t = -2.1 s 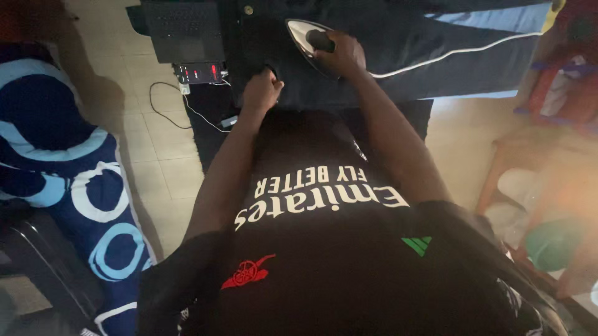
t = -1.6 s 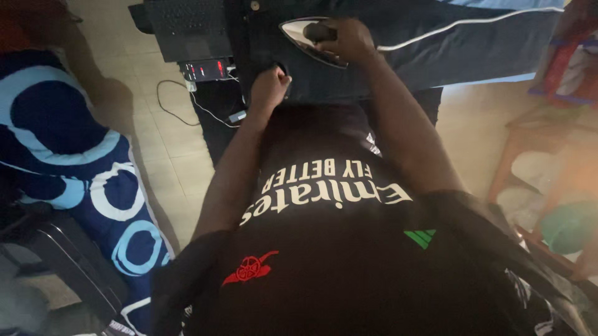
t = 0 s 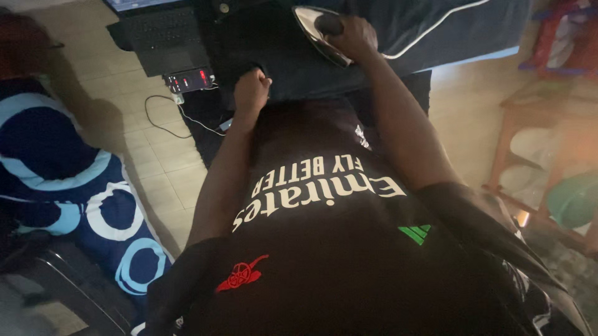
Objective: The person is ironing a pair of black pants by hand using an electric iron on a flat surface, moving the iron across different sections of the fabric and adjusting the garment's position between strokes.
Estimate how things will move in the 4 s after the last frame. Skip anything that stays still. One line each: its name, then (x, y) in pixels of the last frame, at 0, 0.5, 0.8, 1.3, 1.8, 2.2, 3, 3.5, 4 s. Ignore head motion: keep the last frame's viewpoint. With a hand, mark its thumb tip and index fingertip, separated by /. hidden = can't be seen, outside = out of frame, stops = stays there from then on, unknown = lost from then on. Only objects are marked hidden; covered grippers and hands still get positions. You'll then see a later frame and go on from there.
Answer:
electric iron with white cord: (324, 33) (326, 33) (326, 45) (331, 52) (337, 66) (335, 67) (335, 70) (327, 71) (300, 73)
black pants: (363, 39) (362, 41) (362, 38) (365, 27) (374, 17) (365, 21) stops
left hand: (271, 78)/(263, 80) (269, 79)/(263, 81) (269, 77)/(262, 78) (267, 70)/(260, 71) (258, 72)/(253, 76) (272, 98)/(268, 99) (275, 84)/(278, 89) (269, 88)/(270, 89) (262, 86)/(266, 91)
right hand: (328, 38)/(337, 24) (330, 39)/(338, 25) (330, 52)/(333, 33) (335, 68)/(328, 48) (329, 70)/(333, 61) (334, 80)/(334, 62) (345, 79)/(331, 63) (325, 79)/(324, 64) (299, 81)/(299, 65)

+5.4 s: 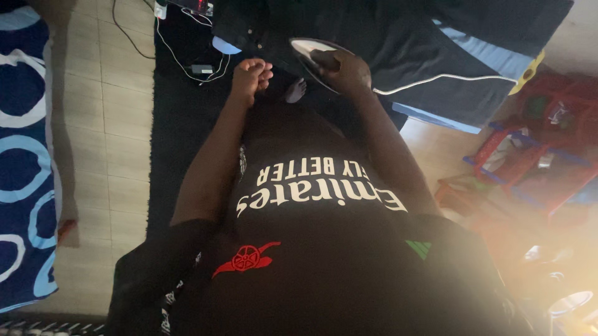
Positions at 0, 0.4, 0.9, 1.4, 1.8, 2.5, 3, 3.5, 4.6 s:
electric iron with white cord: (323, 62) (331, 53) (333, 55) (336, 62) (337, 58) (305, 43) (330, 57) (325, 63) (318, 57)
black pants: (378, 45) (378, 45) (378, 45) (383, 50) (377, 47) (366, 67) (360, 63) stops
left hand: (261, 64)/(265, 63) (263, 62)/(263, 58) (266, 35)/(261, 28) (266, 40)/(260, 32) (268, 37)/(262, 38) (266, 55)/(260, 54) (251, 34)/(249, 45) (244, 25)/(233, 36) (225, 33)/(232, 29)
right hand: (322, 70)/(327, 56) (329, 64)/(343, 51) (332, 65)/(344, 53) (335, 73)/(348, 59) (334, 70)/(351, 56) (302, 59)/(312, 38) (326, 69)/(342, 53) (320, 77)/(337, 62) (314, 73)/(326, 57)

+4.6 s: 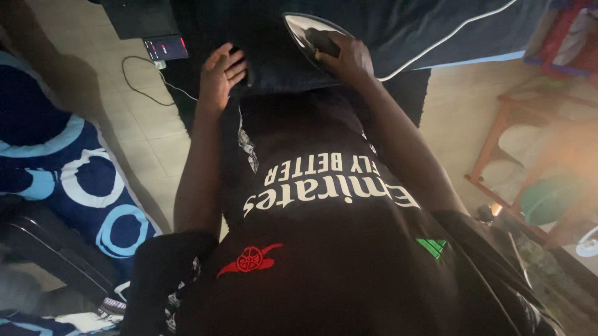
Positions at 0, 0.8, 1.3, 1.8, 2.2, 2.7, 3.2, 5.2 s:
electric iron with white cord: (316, 40) (288, 21) (299, 24) (308, 26) (315, 46) (308, 52) (309, 50) hidden
black pants: (355, 33) (358, 43) (363, 44) (362, 45) (352, 38) (386, 26) stops
left hand: (223, 56)/(229, 49) (221, 11)/(213, 8) (215, 11)/(203, 7) (206, 7)/(197, 8) outside (254, 69)/(253, 69) (260, 63)/(259, 59) (277, 74)/(270, 45)
right hand: (317, 58)/(324, 36) (290, 36)/(293, 10) unknown

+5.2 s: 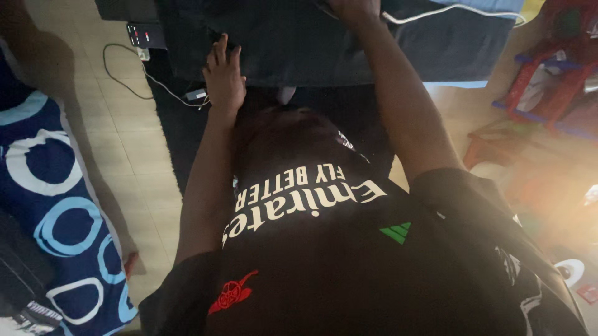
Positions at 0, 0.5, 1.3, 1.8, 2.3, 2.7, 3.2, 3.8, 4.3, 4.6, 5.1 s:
electric iron with white cord: hidden hidden (338, 9) (341, 2) (308, 54) (318, 47) (318, 45) (300, 23) (291, 21) (286, 26) (287, 39)
left hand: (243, 77)/(235, 47) (243, 78)/(235, 48) (243, 78)/(233, 48) (245, 75)/(232, 43) (245, 76)/(233, 41) (245, 74)/(233, 41) (247, 76)/(235, 40) (247, 77)/(233, 46) (247, 73)/(231, 48) (248, 71)/(231, 49) (240, 56)/(224, 38)

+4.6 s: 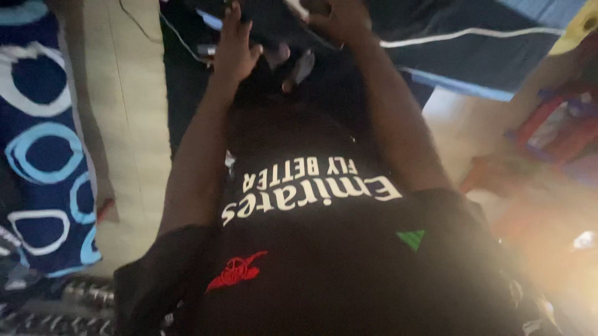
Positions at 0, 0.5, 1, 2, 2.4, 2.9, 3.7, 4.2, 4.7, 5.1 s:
electric iron with white cord: (310, 11) (307, 25) (322, 31) (279, 13) (293, 23) (304, 40) (310, 46) stops
black pants: (383, 26) (383, 26) (358, 12) (352, 17) (354, 30) (361, 36) (359, 37) (360, 36) stops
left hand: (259, 47)/(247, 20) (255, 30)/(242, 6) (237, 28)/(232, 24) (241, 34)/(236, 34) (238, 36)/(232, 35) (239, 33)/(233, 31) (238, 32)/(232, 32) (235, 30)/(229, 32) stops
right hand: (306, 24)/outside (307, 41)/(316, 11) (319, 40)/(333, 21) (278, 25)/(294, 5) (287, 37)/(307, 16) (303, 53)/(310, 28) (309, 59)/(321, 40) (308, 64)/(312, 42) (313, 63)/(318, 44) (310, 59)/(322, 41)

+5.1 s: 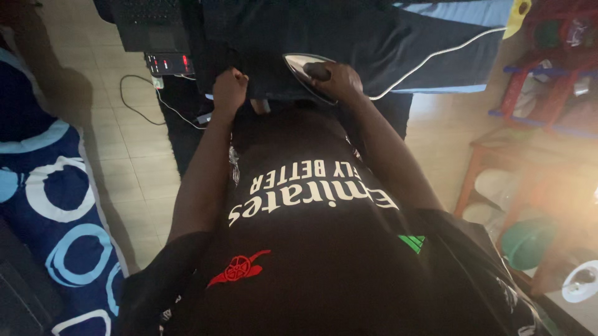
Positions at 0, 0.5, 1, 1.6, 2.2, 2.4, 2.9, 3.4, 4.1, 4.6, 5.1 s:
electric iron with white cord: (314, 75) (315, 73) (319, 72) (321, 78) (324, 71) (325, 74) (329, 69) (332, 67) (336, 66) (344, 76) (356, 64)
black pants: (352, 47) (354, 46) (350, 48) (351, 48) (350, 47) (351, 48) (350, 50) (351, 50) (347, 50) (348, 56) (336, 47)
right hand: (314, 82)/(320, 66) (315, 79)/(321, 66) (321, 80)/(328, 66) (323, 85)/(331, 73) (326, 78)/(332, 63) (325, 81)/(331, 67) (330, 76)/(338, 60) (333, 73)/(342, 60) (337, 70)/(346, 64) (349, 79)/(354, 68) (362, 67)/(371, 59)

